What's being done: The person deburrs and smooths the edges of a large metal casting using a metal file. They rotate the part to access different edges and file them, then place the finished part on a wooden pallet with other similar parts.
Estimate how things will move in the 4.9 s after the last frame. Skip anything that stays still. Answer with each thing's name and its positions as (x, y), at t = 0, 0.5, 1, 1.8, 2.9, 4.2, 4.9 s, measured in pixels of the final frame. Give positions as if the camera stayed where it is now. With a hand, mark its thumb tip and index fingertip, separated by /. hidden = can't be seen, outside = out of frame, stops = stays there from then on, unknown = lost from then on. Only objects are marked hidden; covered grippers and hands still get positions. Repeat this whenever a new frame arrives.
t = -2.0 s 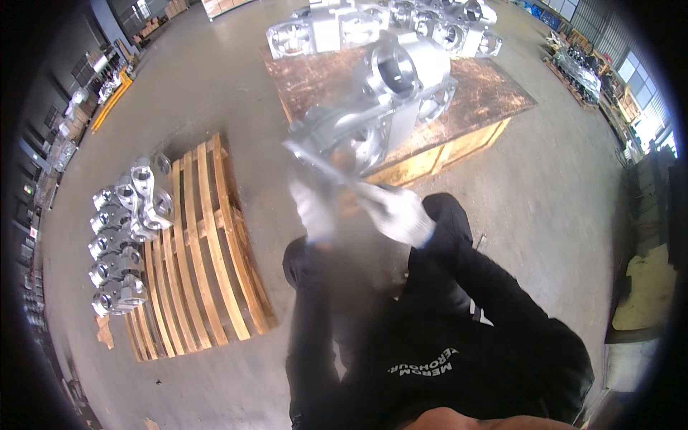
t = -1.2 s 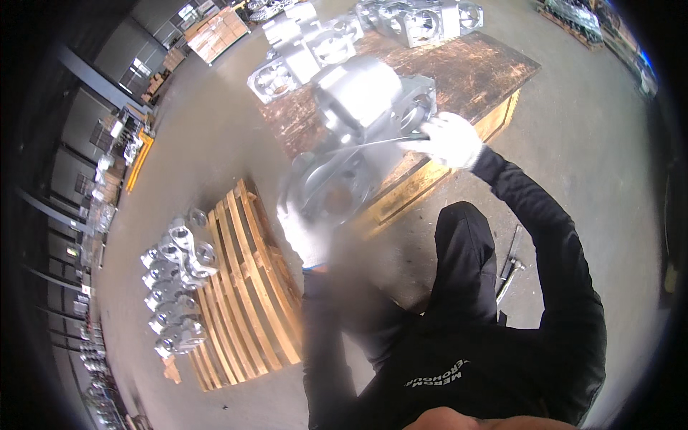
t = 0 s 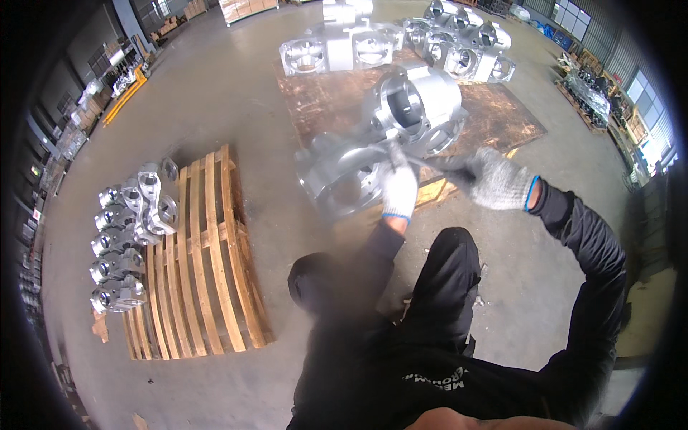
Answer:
flat metal file with dark handle: (425, 163) (422, 153) (419, 153) hidden hidden (298, 154) (296, 139)
left hand: (399, 140)/(410, 154) (399, 135)/(415, 149) (396, 130)/(412, 147) (337, 188)/(317, 165) (335, 188)/(323, 157) (327, 199)/(302, 176) (315, 186)/(294, 164)
right hand: (458, 179)/(437, 164) (444, 164)/(427, 152) (447, 165)/(434, 153) (362, 130)/(365, 126) (337, 144)/(335, 139) (313, 147)/(307, 141) (310, 137)/(304, 138)

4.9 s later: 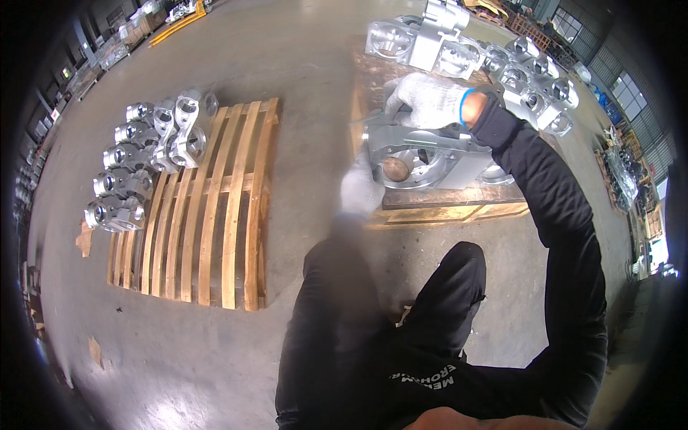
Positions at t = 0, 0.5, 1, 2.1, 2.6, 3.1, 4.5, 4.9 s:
large silver metal casting: (451, 145) (454, 143) (449, 143) (457, 163) (462, 142) (459, 137) (458, 145) (461, 145)
flat metal file with dark handle: (382, 116) (371, 121) (372, 122) (375, 133) (375, 138) (384, 148) (378, 101) (482, 143)
left hand: (375, 169)/(362, 140) (376, 168)/(364, 141) (376, 169)/(364, 142) (374, 169)/(362, 142) (373, 169)/(365, 144) (372, 171)/(368, 152) (350, 124)/(343, 121) (357, 125)/(362, 119)
right hand: (397, 120)/(389, 118) (409, 118)/(398, 118) (403, 117)/(394, 114) (413, 143)/(405, 139) (417, 157)/(414, 152) (413, 172)/(410, 168) (400, 107)/(396, 104) (500, 172)/(500, 139)

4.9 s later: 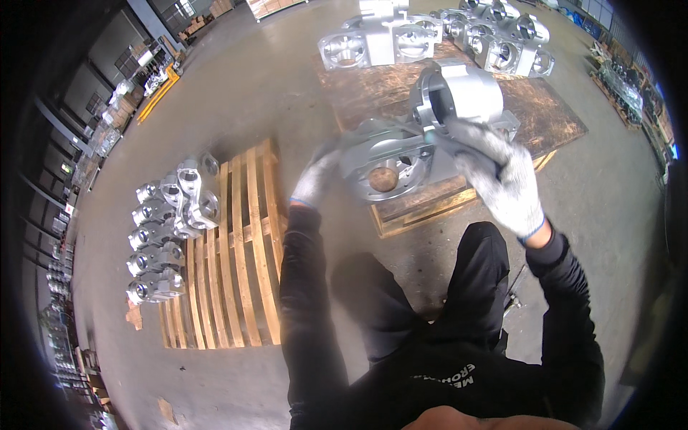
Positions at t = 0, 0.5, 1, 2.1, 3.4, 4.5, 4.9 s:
flat metal file with dark handle: (432, 139) (437, 231) (414, 232) (408, 232) (434, 210) (423, 192) (429, 184)
left hand: (332, 152)/(338, 142) (326, 139)/(330, 138) (322, 147)/(324, 147) (388, 205)/(387, 219) (415, 175)/(428, 189) (402, 180)/(402, 185) (401, 178)/(410, 183)
right hand: (462, 162)/(451, 126) (457, 264)/(441, 251) (433, 263)/(429, 247) (420, 254)/(412, 234) (445, 236)/(435, 216) (444, 194)/(435, 185) (444, 186)/(434, 178)

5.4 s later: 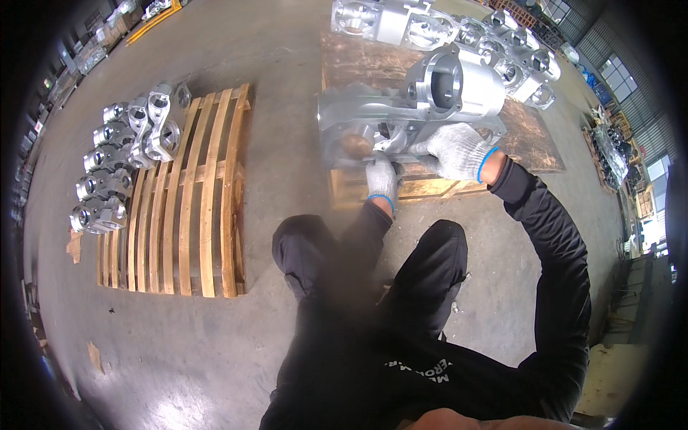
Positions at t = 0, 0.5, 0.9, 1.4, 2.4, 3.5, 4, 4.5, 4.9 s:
large silver metal casting: (414, 111) (414, 111) (414, 111) (414, 111) (393, 100) (406, 83) (404, 84) (395, 94) (389, 102)
flat metal file with dark handle: (403, 157) (399, 166) (402, 168) (377, 207) (344, 159) (362, 166) (412, 203) (511, 108) (505, 143)
left hand: (378, 149)/(387, 157) (378, 152)/(390, 162) (386, 154)/(390, 162) (475, 60)/(455, 33) outside (393, 7)/(388, 6) (378, 10)/(374, 11) outside/(390, 7) (387, 12)/(376, 5)
right hand: (429, 163)/(415, 153) (426, 177)/(420, 170) (420, 181)/(415, 173) (386, 239)/(390, 228) (352, 169)/(341, 175) (367, 166)/(367, 175) (421, 231)/(421, 231) (495, 104)/(493, 102) (475, 142)/(478, 139)

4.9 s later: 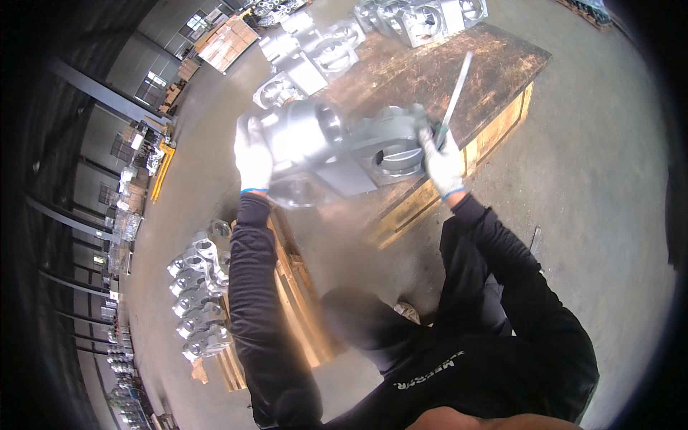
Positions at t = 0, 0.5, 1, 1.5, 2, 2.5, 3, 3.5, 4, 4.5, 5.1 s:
large silver metal casting: (339, 153) (342, 141) (331, 142) (320, 168) (316, 205) (325, 207) (319, 214) (308, 222) (307, 226) (307, 231) (305, 235)
flat metal file with dark handle: (453, 103) (449, 96) (434, 135) (424, 174) (403, 209) (396, 194) (397, 219) (394, 195) (403, 215) (414, 207) (402, 199)
left hand: (251, 118)/(248, 114) (264, 98)/(275, 106) (249, 98)/(256, 106) (218, 169)/(235, 166) (242, 260)/(250, 251) (270, 273)/(278, 257) (272, 275)/(278, 260) (268, 274)/(274, 262) (268, 275)/(273, 264) (269, 281)/(274, 269) (268, 281)/(272, 270)
right hand: (421, 132)/(428, 121) (420, 122)/(424, 109) (412, 174)/(422, 155) (440, 208)/(436, 188) (418, 246)/(411, 217) (413, 246)/(407, 211) (412, 259)/(407, 227) (420, 252)/(409, 220) (422, 245)/(413, 218) (454, 245)/(438, 221) (427, 245)/(416, 218)

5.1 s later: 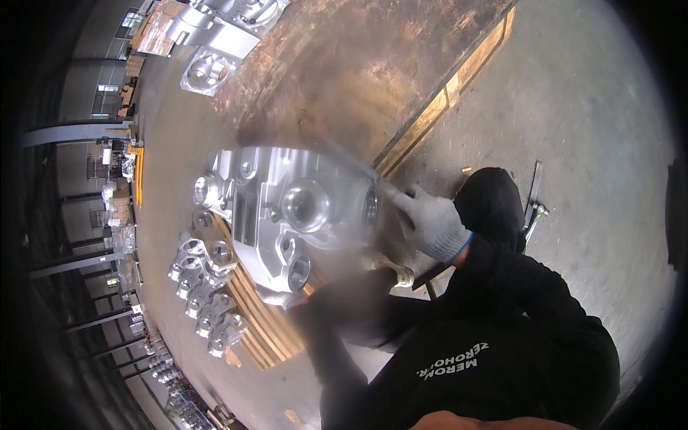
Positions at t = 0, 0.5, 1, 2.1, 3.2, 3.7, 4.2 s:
large silver metal casting: (282, 211) (283, 209) (286, 209) (290, 194) (303, 178) (291, 186) (279, 199)
flat metal file with dark handle: (371, 174) (412, 184) (395, 181) (398, 196) (198, 155) (199, 169) (188, 190)
left hand: (255, 278)/(256, 263) (255, 280)/(257, 265) (255, 280)/(256, 265) (260, 268)/(257, 255) (285, 260)/(294, 251) (283, 266)/(289, 253) (278, 268)/(283, 259)
right hand: (411, 226)/(393, 197) (466, 213)/(440, 191) (462, 208)/(423, 185) (412, 231)/(408, 209) (181, 140)/(185, 131) (186, 158)/(190, 148) (190, 189)/(192, 181)

